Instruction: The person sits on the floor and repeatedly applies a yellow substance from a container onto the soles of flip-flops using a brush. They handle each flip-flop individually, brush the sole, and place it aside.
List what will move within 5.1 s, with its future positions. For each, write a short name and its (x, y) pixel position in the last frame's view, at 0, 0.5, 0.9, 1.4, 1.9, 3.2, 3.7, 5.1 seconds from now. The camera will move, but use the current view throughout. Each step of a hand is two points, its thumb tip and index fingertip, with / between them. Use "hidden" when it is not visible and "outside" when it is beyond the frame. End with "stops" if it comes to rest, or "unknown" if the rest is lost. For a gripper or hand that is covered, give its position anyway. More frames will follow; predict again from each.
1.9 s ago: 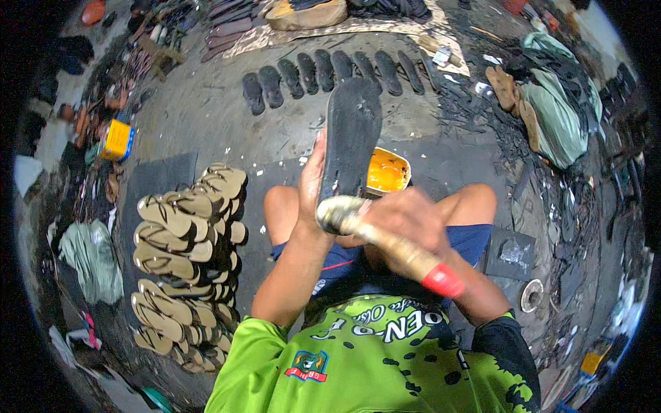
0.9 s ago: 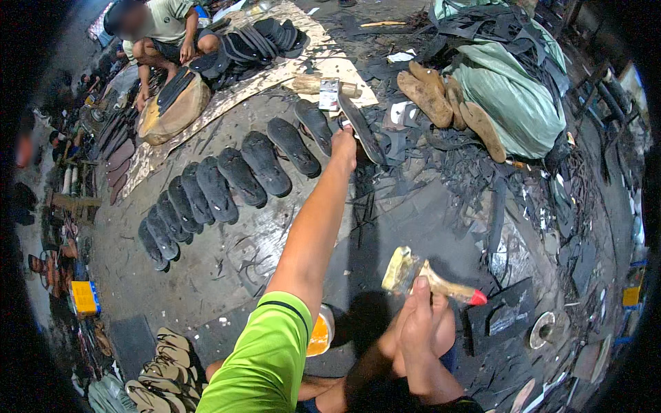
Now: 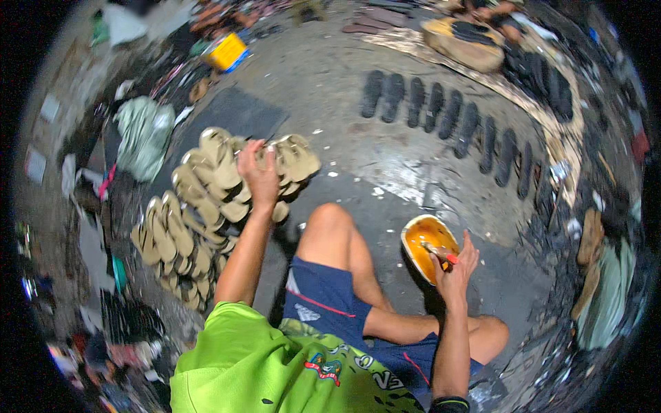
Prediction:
wooden brush with red tip: (439, 253) (462, 271) (453, 283) (448, 281) (480, 291) (492, 319) (444, 344) (413, 386)
tan flip-flop with black sole: (158, 227) (158, 227) (156, 227) (264, 247) (317, 255) (356, 310) (355, 292) (391, 294)
left hand: (275, 152)/(266, 145) (185, 211)/(177, 211) (167, 225)/(163, 227) (253, 238)/(258, 236) (316, 281)/(318, 259) (325, 287)/(356, 281) (319, 273)/(358, 273) (362, 251)/(398, 269)
right hand: (441, 261)/(454, 244) (455, 273)/(463, 271) (441, 282)/(450, 281) (438, 285)/(450, 286) (475, 290)/(470, 275) (450, 308)/(457, 296) (425, 328)/(438, 326) (368, 356)/(375, 346)

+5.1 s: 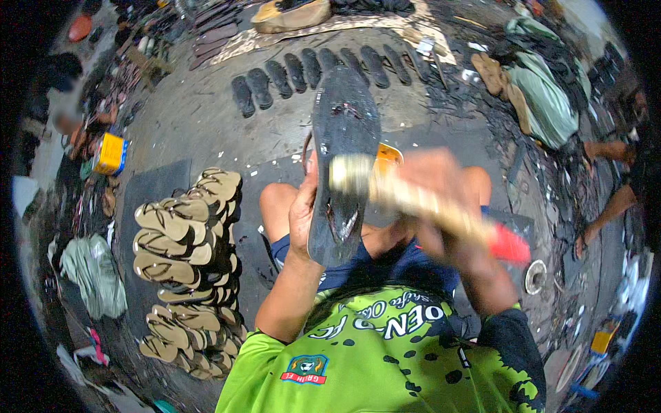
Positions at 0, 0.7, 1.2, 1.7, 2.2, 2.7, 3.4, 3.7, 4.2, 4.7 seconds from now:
wooden brush with red tip: (423, 204) (385, 298) (446, 98) (402, 204) (516, 181) (428, 148) (397, 177) (397, 173) (386, 137) (405, 125)
tan flip-flop with black sole: (343, 165) (325, 165) (331, 179) (374, 103) (467, 108) (454, 101) stops
tan flip-flop with black sole: (257, 252) (257, 252) hidden hidden hidden hidden (229, 232) (254, 222) (274, 197) (329, 204)
left hand: (304, 166)/(336, 154) (298, 164)/(329, 142) (292, 194)/(321, 172) (349, 104)/(359, 91) (457, 104)/(462, 106) (356, 97)/(358, 98) (262, 250)/(251, 252) (289, 242)/(279, 224) (272, 199)/(285, 178) (302, 209)/(319, 184)
right hand: (369, 216)/(362, 195) (357, 289)/(348, 273) (397, 112)/(394, 94) (387, 207)/(388, 182) (506, 181)/(512, 177) (418, 154)/(420, 148) (394, 176)/(399, 173) (392, 178)/(402, 181) (373, 139)/(364, 138) (364, 142)/(370, 128)

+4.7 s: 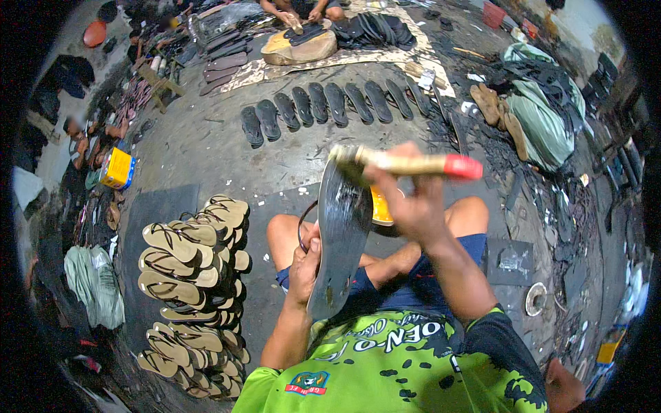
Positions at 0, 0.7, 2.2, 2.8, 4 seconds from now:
wooden brush with red tip: (405, 164) (448, 172) (358, 312) (374, 193) (511, 213)
tan flip-flop with black sole: (339, 235) (334, 230) (313, 204) (293, 216) (439, 138)
left hand: (310, 239)/(326, 217) (285, 232)/(312, 213) (294, 195)/(310, 174) (276, 208)/(295, 182) (428, 137)/(436, 141)
right hand: (369, 180)/(374, 167) (407, 179)/(412, 170) (349, 308)/(339, 292) (357, 204)/(355, 194) (507, 208)/(510, 208)

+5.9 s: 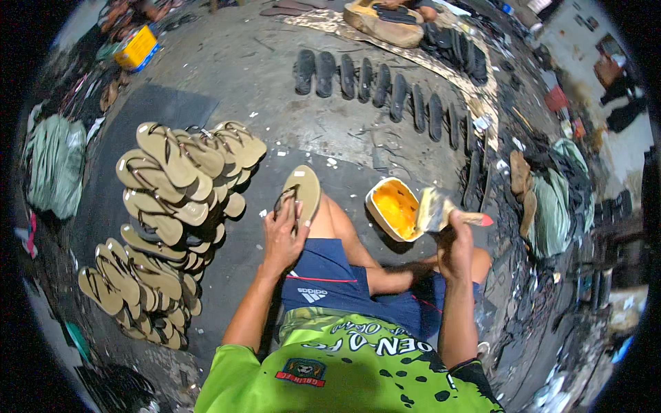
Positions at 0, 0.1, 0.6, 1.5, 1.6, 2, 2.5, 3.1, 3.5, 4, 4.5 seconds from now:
wooden brush with red tip: (452, 215) (478, 205) (430, 241) (407, 315) (445, 312) (405, 345) (537, 216) (450, 244) (492, 218) (485, 223) (410, 198)
tan flip-flop with black sole: (297, 204) (299, 205) (396, 239) (407, 209) (416, 206) (420, 210) (406, 227) (462, 170) (438, 137) (486, 129) (480, 132)
left hand: (301, 221)/(299, 203) (305, 216)/(306, 200) (351, 226)/(380, 214) (357, 187)/(391, 195) (366, 186)/(403, 196) (374, 180)/(410, 190) (345, 204)/(377, 200) (427, 151)/(450, 160) (420, 131)/(427, 138) (473, 131)/(474, 139) (255, 136)/(253, 135)
right hand: (450, 212)/(439, 208) (484, 204)/(471, 190) (408, 247)/(414, 235) (400, 303)/(400, 291) (429, 309)/(425, 292) (395, 330)/(395, 322) (520, 205)/(529, 197) (437, 241)/(450, 222) (489, 210)/(485, 206) (484, 220)/(481, 215) (409, 203)/(412, 194)

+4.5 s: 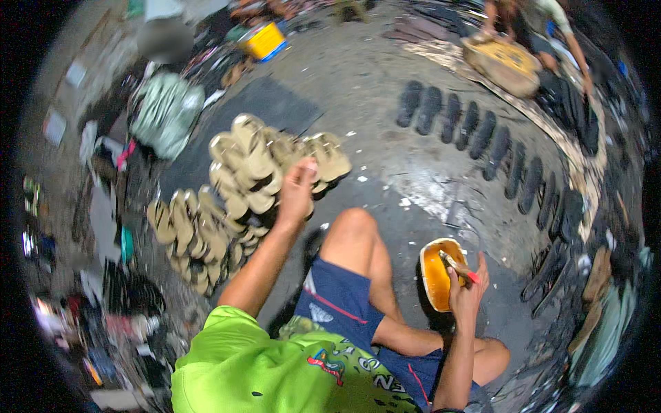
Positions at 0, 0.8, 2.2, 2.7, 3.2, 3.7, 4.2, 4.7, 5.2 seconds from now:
wooden brush with red tip: (461, 268) (473, 292) (488, 279) (488, 304) (477, 335) (477, 335) (351, 379) (511, 299) (455, 352)
tan flip-flop with black sole: (160, 222) (166, 225) (332, 250) (331, 254) (382, 318) (395, 315) (397, 286) (389, 319) (378, 268)
left hand: (313, 162)/(317, 160) (194, 221)/(166, 214) (327, 274)/(330, 260) (317, 241)/(340, 234) (362, 297)/(394, 277) (371, 302)/(400, 279) (379, 241)/(417, 242) (370, 285)/(410, 271) (346, 241)/(381, 238)
right hand: (457, 273)/(464, 265) (461, 298)/(470, 293) (473, 285)/(483, 284) (478, 304)/(476, 297) (444, 320)/(459, 314) (452, 326)/(454, 323) (351, 368)/(350, 354) (471, 294)/(491, 269) (420, 335)/(448, 334)

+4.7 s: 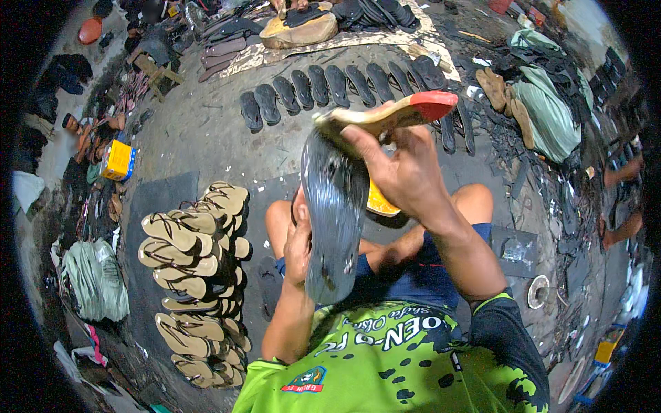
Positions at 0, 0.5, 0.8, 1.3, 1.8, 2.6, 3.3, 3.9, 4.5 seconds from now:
wooden brush with red tip: (382, 116) (403, 189) (454, 119) (450, 204) (370, 295) (412, 92) (424, 181) (478, 165) (433, 167)
tan flip-flop with black sole: (334, 212) (302, 202) (330, 200) (317, 182) (313, 184) (355, 196) (383, 115) (401, 121) (419, 119)
left hand: (301, 206)/(321, 180) (270, 209)/(291, 189) (288, 195)/(320, 189) (282, 179)/(314, 167) (283, 172)/(302, 150) (321, 186)/(337, 158) (356, 106)/(372, 99) (391, 108)/(399, 116) (378, 126)/(377, 132)
right hand: (352, 137)/(352, 117) (368, 203)/(383, 183) (404, 126)/(407, 99) (399, 212)/(397, 186) (364, 291)/(346, 282) (382, 115)/(383, 96) (410, 181)/(414, 160) (464, 171)/(466, 157) (422, 168)/(424, 161)

